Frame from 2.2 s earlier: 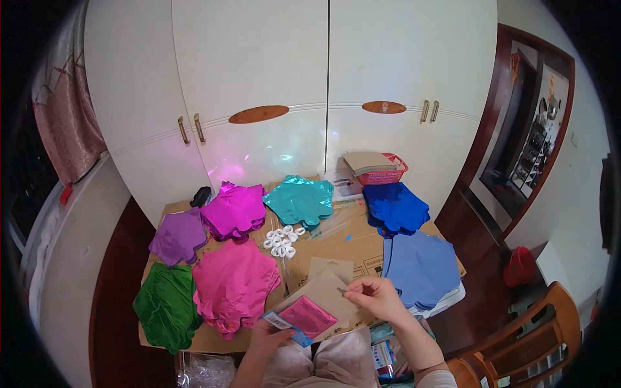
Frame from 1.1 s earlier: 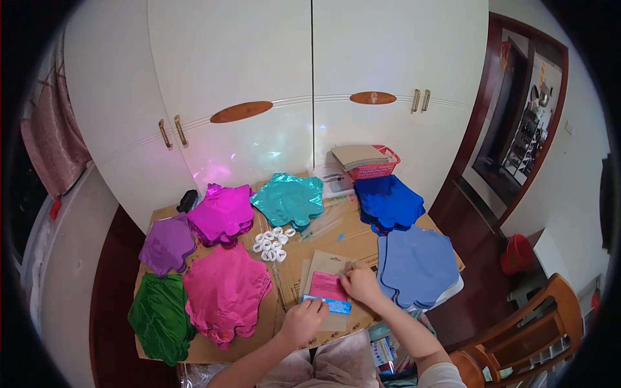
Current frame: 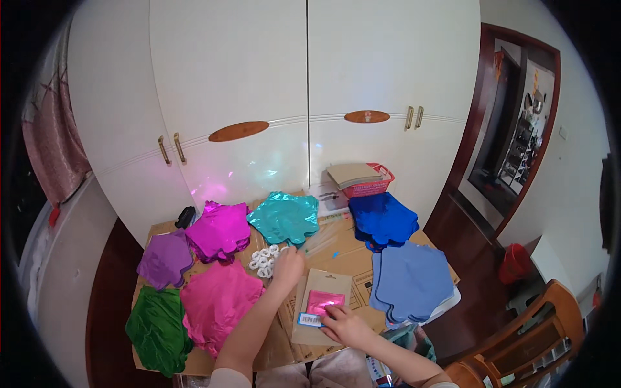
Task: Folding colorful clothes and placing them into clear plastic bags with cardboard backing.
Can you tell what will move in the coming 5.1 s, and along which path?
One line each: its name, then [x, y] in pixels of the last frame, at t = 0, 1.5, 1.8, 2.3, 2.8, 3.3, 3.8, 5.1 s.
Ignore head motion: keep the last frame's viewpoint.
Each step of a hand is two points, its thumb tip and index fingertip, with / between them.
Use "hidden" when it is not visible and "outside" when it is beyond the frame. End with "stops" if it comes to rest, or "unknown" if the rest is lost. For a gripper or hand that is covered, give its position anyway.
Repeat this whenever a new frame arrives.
clear packet with pink foil and cardboard backing: [323, 305] [323, 305] [323, 306] [322, 306] [318, 307] [318, 307] [319, 317] [319, 318]
left hand: [301, 259]/[299, 258] [301, 356]/[301, 350] [302, 337]/[299, 334] [297, 327]/[295, 327] [339, 339]/[339, 335] [344, 336]/[342, 333] [277, 326]/[277, 329] [308, 341]/[299, 341]
right hand: [323, 329]/[324, 319] [318, 329]/[321, 316] [320, 330]/[319, 315] [323, 329]/[319, 317] [341, 316]/[327, 313] [335, 320]/[328, 316] [342, 333]/[336, 330] [341, 338]/[345, 330]

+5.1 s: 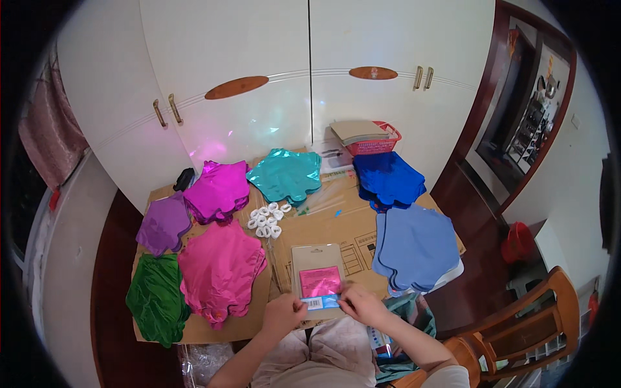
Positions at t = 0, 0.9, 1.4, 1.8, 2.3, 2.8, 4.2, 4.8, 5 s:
clear packet with pink foil and cardboard backing: [318, 281] [343, 302] [403, 335] hidden hidden hidden hidden hidden hidden
single cardboard backing card: [300, 260] [300, 260] [300, 260] [300, 260] [300, 260] [317, 275] [308, 306] stops
stack of cardboard backing cards: [359, 131] [359, 131] [359, 131] [359, 131] [359, 131] [359, 131] [354, 123] [289, 248] [297, 259]
left hand: [306, 306]/[297, 306] [307, 323]/[311, 321] [270, 322]/[277, 318] [237, 346]/[236, 344] [270, 364]/[266, 357] [324, 337]/[314, 309] [262, 313]/[273, 295] [289, 253]/[288, 242] [290, 268]/[292, 257]
right hand: [340, 304]/[345, 295] [353, 329]/[348, 323] [411, 341]/[416, 334] [320, 324]/[315, 308] [331, 316]/[329, 306] [325, 303]/[325, 287] [348, 134]/[352, 133] [317, 270]/[310, 253] [311, 298]/[304, 274]

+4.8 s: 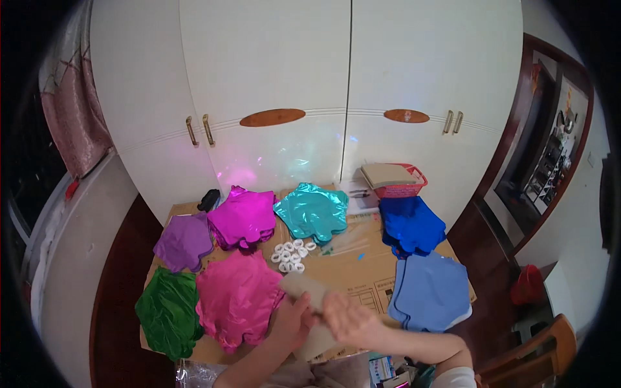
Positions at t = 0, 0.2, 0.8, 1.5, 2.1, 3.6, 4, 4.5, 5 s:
stack of cardboard backing cards: [315, 296] [321, 305] [328, 311] [302, 311] [314, 311] [312, 307] [308, 310] [313, 309] [313, 306]
left hand: [310, 295]/[309, 282] [309, 308]/[311, 297] [305, 317]/[303, 308] [281, 313]/[277, 299] [292, 316]/[289, 307] [287, 306]/[284, 294] [284, 309]/[279, 296] [295, 314]/[291, 304] [287, 302]/[284, 292]
right hand: [336, 314]/[332, 298] [327, 338]/[324, 317] [355, 306]/[357, 291] [347, 297]/[344, 296] [346, 298]/[344, 292] [355, 284]/[344, 287] [349, 293]/[345, 290] [344, 292]/[346, 288] [352, 289]/[338, 290]

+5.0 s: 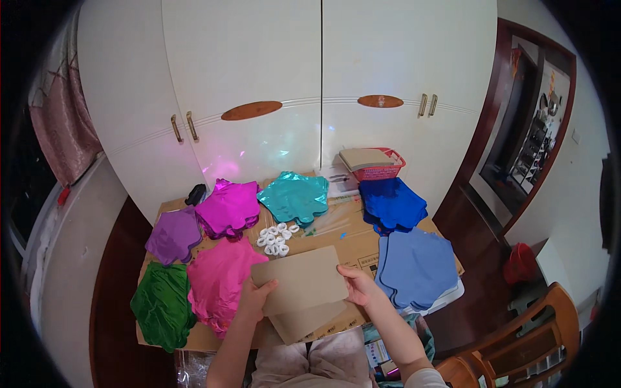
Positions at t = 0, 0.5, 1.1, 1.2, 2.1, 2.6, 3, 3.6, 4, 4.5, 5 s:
stack of cardboard backing cards: [301, 280] [299, 283] [298, 269] [297, 267] [301, 273] [296, 273] [302, 276] [301, 286] [287, 306] [313, 292] [305, 283]
left hand: [277, 280]/[273, 271] [276, 283]/[269, 269] [282, 270]/[276, 259] [281, 269]/[274, 258] [288, 275]/[285, 267] [283, 277]/[280, 270] [285, 287]/[284, 281] [274, 289]/[275, 276] [270, 287]/[266, 273] [267, 285]/[280, 281] [269, 279]/[276, 274]
right hand: [340, 266]/[326, 268] [341, 268]/[325, 270] [330, 254]/[327, 257] [329, 252]/[329, 256] [330, 251]/[334, 252] [338, 253]/[341, 244] [329, 268]/[326, 256] [324, 299]/[319, 286] [303, 335]/[295, 307] [338, 291]/[335, 277] [339, 280]/[351, 258]

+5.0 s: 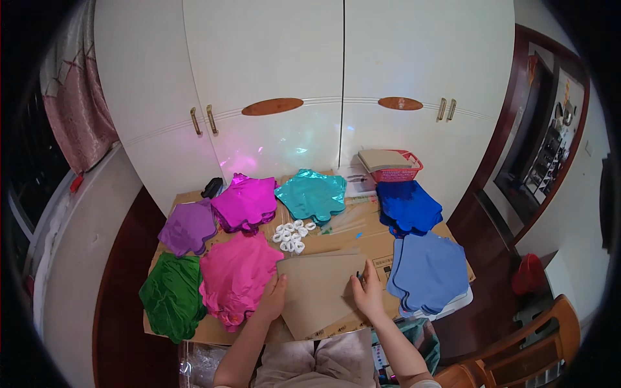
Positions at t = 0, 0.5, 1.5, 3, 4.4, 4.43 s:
stack of cardboard backing cards: [318, 281] [317, 275] [297, 306] [331, 306] stops
left hand: [283, 275]/[290, 270] [280, 266]/[287, 263] [264, 279]/[284, 281] [284, 283]/[278, 281] [293, 273]/[285, 272] [294, 273]/[285, 273]
right hand: [353, 279]/[365, 258] [344, 280]/[345, 264] [318, 333]/[308, 313] [351, 308]/[349, 290] [352, 261]/[364, 238] [353, 261]/[365, 238]

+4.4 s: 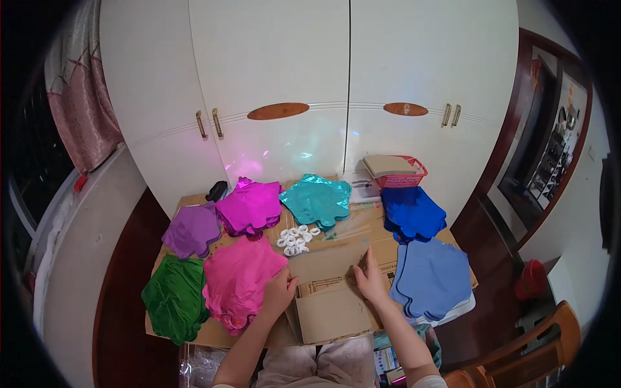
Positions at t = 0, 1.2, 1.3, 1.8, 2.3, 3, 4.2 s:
left hand: [297, 278]/[289, 277] [305, 274]/[301, 269] [304, 276]/[302, 270] [301, 287]/[310, 274] [283, 275]/[299, 272] [304, 297]/[308, 287] [330, 331]/[324, 332]
right hand: [357, 267]/[369, 244] [362, 258]/[367, 244] [359, 257]/[364, 242] [368, 277]/[372, 261] [328, 327]/[323, 306] [364, 304]/[360, 294] [339, 313]/[343, 314]

